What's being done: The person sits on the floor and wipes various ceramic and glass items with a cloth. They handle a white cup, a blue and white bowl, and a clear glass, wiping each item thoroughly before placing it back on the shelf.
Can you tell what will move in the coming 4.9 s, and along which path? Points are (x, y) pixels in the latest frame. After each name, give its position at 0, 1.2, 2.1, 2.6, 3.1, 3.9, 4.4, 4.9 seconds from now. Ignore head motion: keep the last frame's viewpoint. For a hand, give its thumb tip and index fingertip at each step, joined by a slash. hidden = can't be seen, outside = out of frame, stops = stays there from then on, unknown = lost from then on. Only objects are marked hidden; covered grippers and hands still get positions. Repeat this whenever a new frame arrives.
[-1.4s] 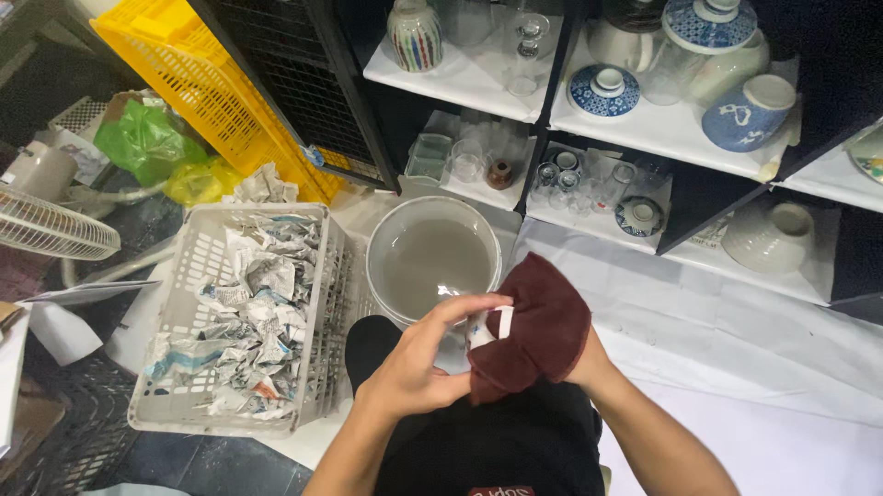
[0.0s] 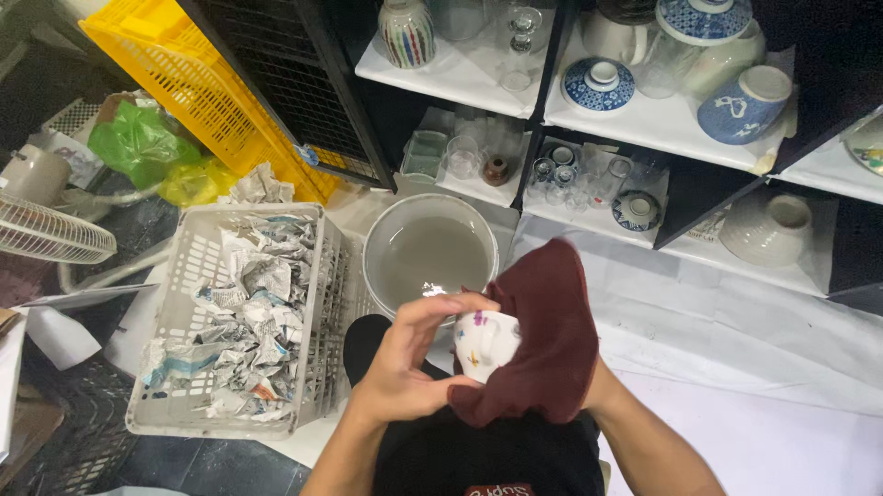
maroon cloth: (546, 338) (545, 334) (518, 346) (481, 340) (475, 347) (479, 352) (469, 345) (499, 306)
white cup with colorful pattern: (486, 344) (481, 328) (464, 336) (425, 337) (425, 353) (434, 362) (423, 339) (451, 291)
left hand: (485, 391)/(457, 308) (477, 378)/(435, 287) (424, 327)/(467, 317) (406, 364)/(425, 281) (411, 367)/(427, 287) (416, 347)/(426, 284) (399, 334)/(404, 282) (426, 284)/(431, 250)
right hand: (454, 384)/(473, 305) (483, 330)/(500, 271) (444, 371)/(448, 298) (430, 374)/(405, 320) (425, 381)/(411, 300) (414, 384)/(401, 302) (393, 378)/(397, 285) (482, 332)/(490, 283)

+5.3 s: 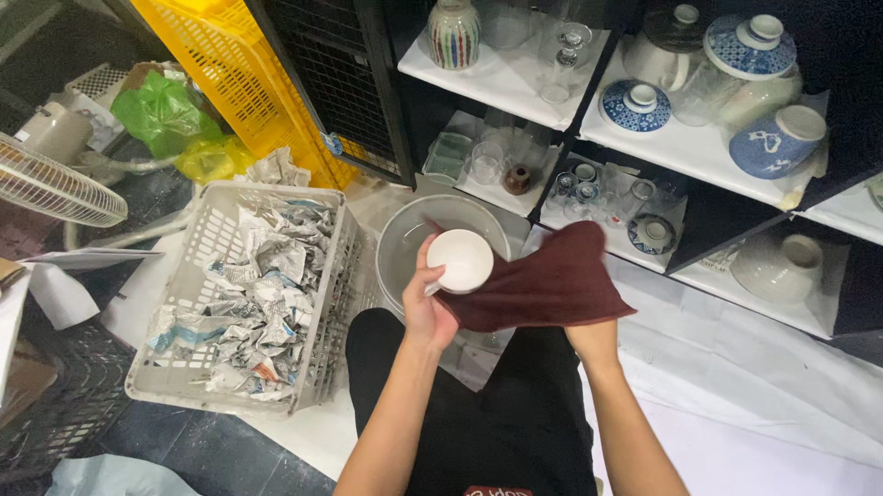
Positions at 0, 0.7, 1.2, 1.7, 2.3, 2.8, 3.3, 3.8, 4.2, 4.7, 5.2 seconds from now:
maroon cloth: (549, 287) (527, 288) (544, 277) (548, 280) (541, 291) (515, 293) (532, 260) (518, 264) (518, 276) (494, 347) (508, 357)
white cup with colorful pattern: (459, 262) (485, 297) (497, 283) (504, 276) (504, 286) (501, 319) (509, 242) (499, 218) (501, 131) (504, 61) (513, 59)
left hand: (438, 271)/(439, 233) (488, 321)/(491, 266) (493, 318)/(469, 291) (501, 321)/(498, 323) (492, 324)/(479, 322) (494, 327)/(483, 329) (507, 277)/(501, 282) (478, 241)/(477, 259) (476, 152)/(481, 177) (493, 100)/(488, 89) (512, 94)/(500, 89)
right hand: (556, 294)/(567, 269) (497, 296)/(498, 267) (502, 285)/(494, 258) (511, 275)/(520, 248) (498, 296)/(499, 272) (513, 314)/(496, 295) (518, 237)/(512, 228) (520, 253)/(517, 252) (526, 265)/(520, 263) (500, 324)/(481, 318) (514, 342)/(500, 334)

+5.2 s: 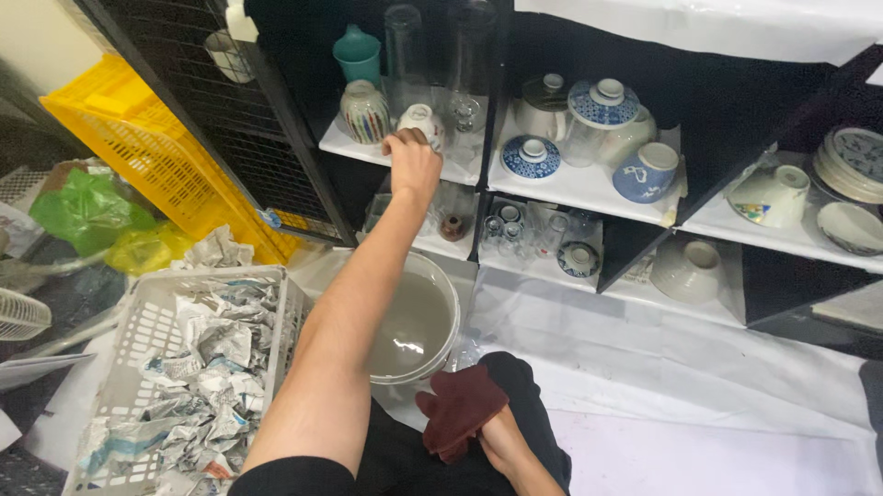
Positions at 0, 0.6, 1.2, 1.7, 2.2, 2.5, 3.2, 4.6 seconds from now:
maroon cloth: (459, 408) (464, 384) (437, 367) (484, 320) (569, 314) (570, 324) (592, 306) (440, 355)
blue and white patterned lid-like bowl: (603, 102) (603, 102) (603, 102) (603, 102) (603, 102) (597, 111) (552, 212) (459, 329)
left hand: (426, 158)/(415, 155) (399, 246)/(390, 243) (413, 354)/(426, 352) (433, 261)/(428, 258) (626, 142)/(610, 73) (621, 139)/(596, 77) (570, 252)/(549, 200) (396, 341)/(406, 314)
right hand: (463, 392)/(450, 386) (473, 368)/(454, 359) (438, 360)/(432, 351) (508, 310)/(483, 298) (600, 311)/(578, 287) (603, 326)/(578, 302) (592, 288)/(563, 262) (489, 303)/(478, 304)

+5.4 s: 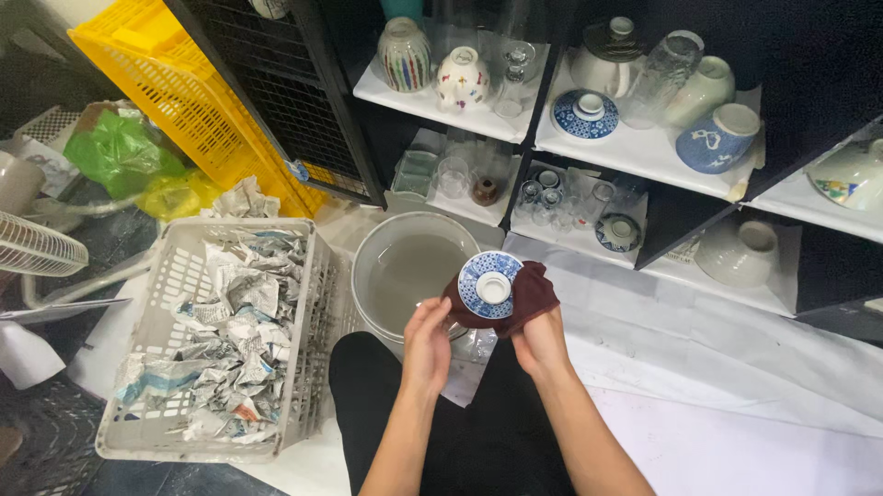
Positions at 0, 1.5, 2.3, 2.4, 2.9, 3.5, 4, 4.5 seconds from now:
blue and white patterned lid-like bowl: (491, 285) (467, 287) (472, 317) (469, 319) (480, 323) (478, 319) (482, 326) (492, 312)
left hand: (443, 302)/(448, 298) (446, 305)/(444, 282) (441, 318)/(444, 294) (440, 319)/(444, 293) (463, 323)/(464, 293) (450, 311)/(460, 290) (445, 299)/(465, 295) (471, 325)/(467, 293)
right hand: (526, 277)/(518, 268) (534, 289)/(511, 276) (524, 308)/(507, 285) (500, 319)/(495, 298) (503, 310)/(498, 297) (506, 307)/(504, 298) (515, 303)/(493, 309) (529, 297)/(513, 290)

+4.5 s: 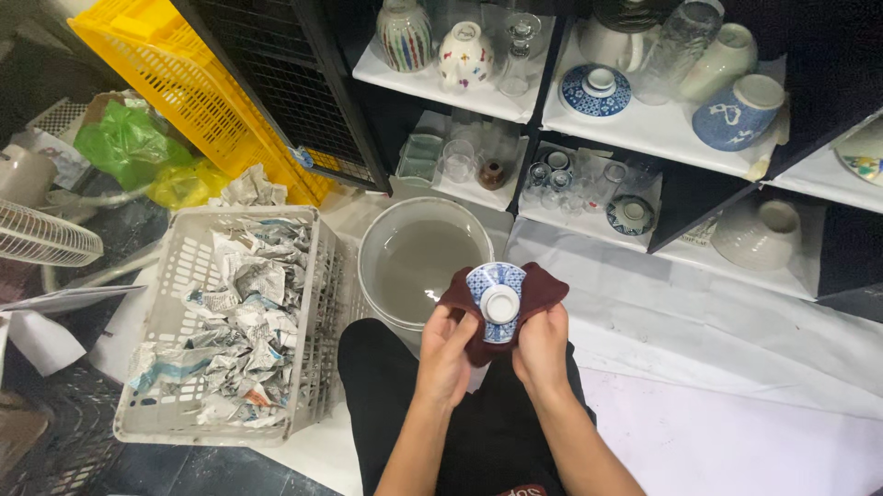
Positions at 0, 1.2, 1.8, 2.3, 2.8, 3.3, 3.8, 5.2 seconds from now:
maroon cloth: (526, 298) (522, 297) (533, 300) (532, 302) (538, 303) (522, 302) (500, 311) (498, 312)
blue and white patterned lid-like bowl: (497, 300) (496, 301) (504, 303) (501, 302) (504, 300) (489, 298) (475, 320) (470, 312)
left hand: (474, 314)/(470, 281) (486, 311)/(477, 301) (500, 322)/(487, 282) (492, 313)/(481, 293) (503, 320)/(488, 279) (470, 314)/(465, 263) (457, 284)/(472, 298) (437, 291)/(460, 294)
right hand: (534, 284)/(518, 277) (519, 300)/(511, 303) (527, 304)/(521, 307) (520, 309)/(514, 312) (524, 302)/(518, 314) (513, 309)/(511, 297) (492, 309)/(486, 302) (495, 306)/(485, 305)

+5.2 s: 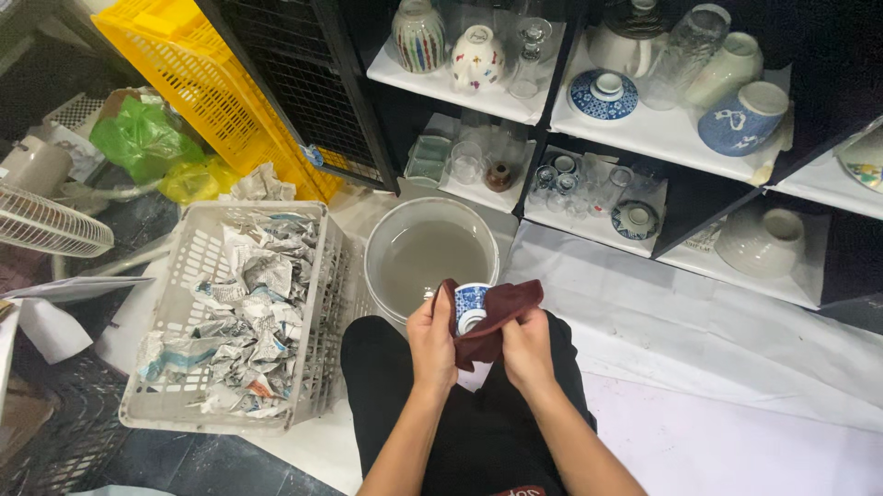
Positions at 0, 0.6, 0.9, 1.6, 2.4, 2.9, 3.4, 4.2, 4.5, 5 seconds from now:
maroon cloth: (499, 311) (513, 317) (494, 325) (494, 311) (500, 332) (500, 316) (488, 317) (509, 322) (468, 313) (454, 321)
blue and white patterned lid-like bowl: (472, 310) (500, 291) (465, 301) (505, 294) (489, 319) (498, 297) (484, 293) (479, 313) (437, 320) (434, 321)
left hand: (440, 288)/(463, 292) (496, 326)/(477, 293) (422, 287)/(445, 282) (511, 322)/(488, 295) (474, 299)/(484, 310) (499, 318)/(490, 292) (488, 305)/(471, 290) (451, 304)/(472, 294) (433, 294)/(463, 285) (414, 303)/(459, 282)
right hand: (497, 305)/(487, 304) (540, 304)/(533, 289) (493, 328)/(492, 318) (538, 296)/(522, 310) (516, 305)/(498, 314) (525, 292)/(510, 300) (504, 301)/(494, 298) (498, 317)/(495, 314) (461, 360)/(454, 328) (449, 372)/(449, 305)

